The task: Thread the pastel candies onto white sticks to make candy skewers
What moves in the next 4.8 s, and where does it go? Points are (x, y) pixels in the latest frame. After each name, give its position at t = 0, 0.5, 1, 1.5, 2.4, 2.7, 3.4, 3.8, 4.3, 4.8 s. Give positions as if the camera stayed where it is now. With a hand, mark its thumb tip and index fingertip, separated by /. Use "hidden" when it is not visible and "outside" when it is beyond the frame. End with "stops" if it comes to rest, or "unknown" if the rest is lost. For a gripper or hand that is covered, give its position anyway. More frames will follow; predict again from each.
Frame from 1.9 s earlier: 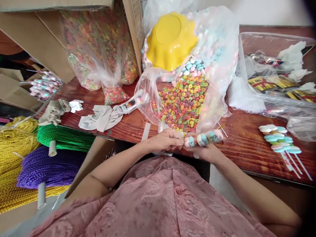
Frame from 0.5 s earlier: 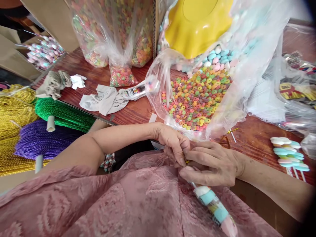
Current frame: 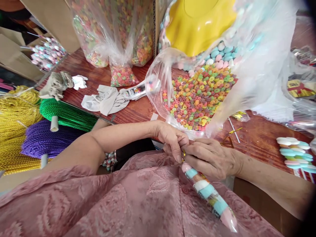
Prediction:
wrapped pastel candy skewer: (208, 194) (204, 192) (204, 188) (204, 187) (204, 180) (204, 179) (195, 107) (194, 140) (191, 124) (142, 137)
left hand: (183, 165)/(171, 160) (186, 159)/(181, 154) (189, 150)/(188, 148) (188, 149)/(185, 148) (187, 140)/(185, 139) (188, 137)/(186, 136) (195, 135)/(189, 137) (201, 114)/(207, 113) (195, 131)/(196, 128) (139, 139)/(144, 137)
right hand: (187, 169)/(186, 165) (192, 161)/(191, 162) (198, 157)/(194, 156) (197, 164)/(188, 158) (196, 149)/(188, 148) (194, 145)/(187, 143) (199, 117)/(195, 120) (203, 123)/(203, 131) (201, 122)/(203, 124) (183, 141)/(180, 138)

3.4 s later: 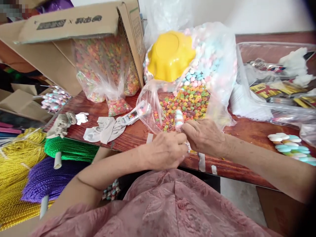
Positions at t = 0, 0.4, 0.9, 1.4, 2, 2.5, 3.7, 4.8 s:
wrapped pastel candy skewer: (180, 125) (185, 155) (179, 141) (139, 160) hidden hidden hidden hidden
pastel candy skewer with pink and blue candies: (290, 147) (290, 147) (290, 147) (290, 147) (290, 147) (300, 152) (247, 171) (210, 160)
clear printed candy wrapper: hidden hidden hidden hidden (175, 141) (182, 142) (183, 148) (178, 150)
left hand: (184, 151)/(181, 152) (185, 131)/(191, 129) (183, 147)/(185, 143) (137, 163)/(141, 160) (178, 149)/(179, 150) (177, 147)/(178, 148) (178, 150)/(179, 151) (179, 152)/(179, 153)
right hand: (186, 133)/(184, 135) (188, 138)/(190, 145) (186, 138)/(189, 139) (176, 158)/(174, 154) (235, 165)/(230, 164) (297, 169)/(298, 173) (281, 180)/(275, 186) (241, 172)/(231, 167)

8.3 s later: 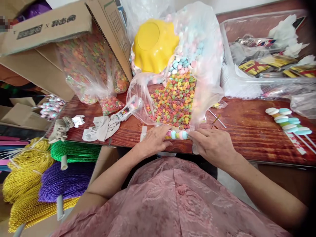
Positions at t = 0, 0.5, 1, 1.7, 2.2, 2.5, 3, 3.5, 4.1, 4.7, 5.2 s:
pastel candy skewer with pink and blue candies: (176, 135) (178, 142) (177, 145) (175, 146) (172, 140) (172, 143) (172, 138) (164, 141) (168, 131) (160, 142) hidden
clear printed candy wrapper: (168, 135) (171, 146) (171, 142) (173, 145) (168, 141) (171, 143) (172, 138) (168, 140) (168, 131) (158, 144) hidden
left hand: (171, 143)/(174, 133) (177, 164)/(170, 153) (176, 147)/(174, 145) (181, 156)/(179, 153) (174, 149)/(174, 143) (176, 149)/(173, 148) (177, 144)/(176, 144) (175, 139)/(178, 139) (171, 121)/(172, 130) (171, 130)/(166, 140) (181, 144)/(178, 147)
right hand: (195, 136)/(190, 137) (194, 135)/(190, 134) (195, 149)/(196, 154) (183, 144)/(183, 148) (193, 141)/(188, 143) (180, 144)/(178, 147) (186, 138)/(180, 140) (193, 131)/(179, 129) (173, 125)/(173, 127) (177, 130)/(166, 128) (183, 141)/(181, 144)

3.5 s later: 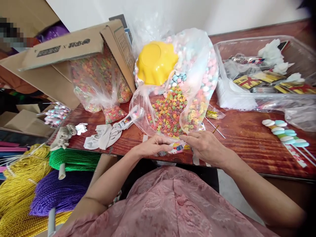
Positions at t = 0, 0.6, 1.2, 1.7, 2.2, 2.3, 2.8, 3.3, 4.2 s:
pastel candy skewer with pink and blue candies: (165, 151) (168, 141) (161, 152) hidden hidden hidden (174, 154) (171, 153) (174, 155)
clear printed candy wrapper: (169, 149) (168, 141) (159, 154) hidden hidden hidden (174, 154) (170, 154) (174, 155)
gold twist tie: hidden hidden hidden hidden hidden hidden (214, 126) (175, 138) (177, 142)
left hand: (175, 150)/(178, 149) (171, 132)/(172, 140) (171, 141)/(167, 150) (181, 154)/(178, 158) (187, 163)/(181, 169) (184, 158)/(178, 166) (181, 150)/(178, 155) (181, 143)/(181, 146) (181, 149)/(177, 156)
right hand: (192, 141)/(179, 139) (173, 136)/(174, 137) (177, 140)/(167, 138) (184, 151)/(182, 154) (186, 159)/(188, 164) (191, 152)/(190, 156) (218, 128)/(218, 132) (184, 146)/(173, 143) (180, 150)/(180, 153)

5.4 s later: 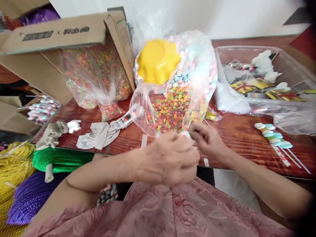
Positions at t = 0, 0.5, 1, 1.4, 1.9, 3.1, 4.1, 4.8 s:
pastel candy skewer with pink and blue candies: (185, 136) (183, 117) (154, 174) hidden hidden hidden hidden hidden
pastel candy skewer with white and blue candies: (268, 134) (268, 134) (268, 134) (268, 134) (270, 134) (261, 134) (247, 156) (206, 157)
clear printed candy wrapper: (185, 136) (183, 117) (154, 174) hidden hidden hidden hidden hidden
clear printed candy wrapper: (171, 143) (171, 143) (171, 143) (170, 145) (168, 139) (175, 144) (176, 148) (177, 149)
left hand: (187, 156)/(185, 164) (181, 143)/(182, 124) (146, 170)/(152, 166) (132, 169)/(136, 167) (175, 143)/(176, 143) (173, 144)/(174, 147) (174, 148)/(174, 149) (173, 147)/(175, 148)
right hand: (190, 136)/(192, 144) (185, 139)/(185, 145) (135, 165)/(136, 170) (173, 153)/(169, 157) (287, 151)/(284, 151) (280, 117)/(285, 127) (259, 167)/(262, 163) (223, 167)/(220, 164)

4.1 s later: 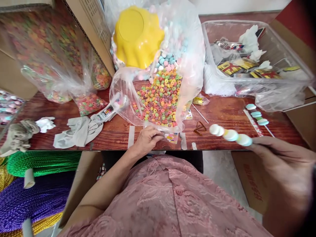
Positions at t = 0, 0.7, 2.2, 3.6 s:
pastel candy skewer with white and blue candies: (231, 136) (193, 141) (171, 144) (155, 152)
clear printed candy wrapper: (165, 136) (166, 137) (172, 143) (161, 149)
left hand: (162, 136)/(163, 137) (161, 136)/(164, 136) (176, 147)/(167, 142) (170, 139)/(169, 145)
right hand: (240, 144)/(243, 141) (209, 149)/(206, 147) (180, 144)/(177, 146) (178, 130)/(174, 136)

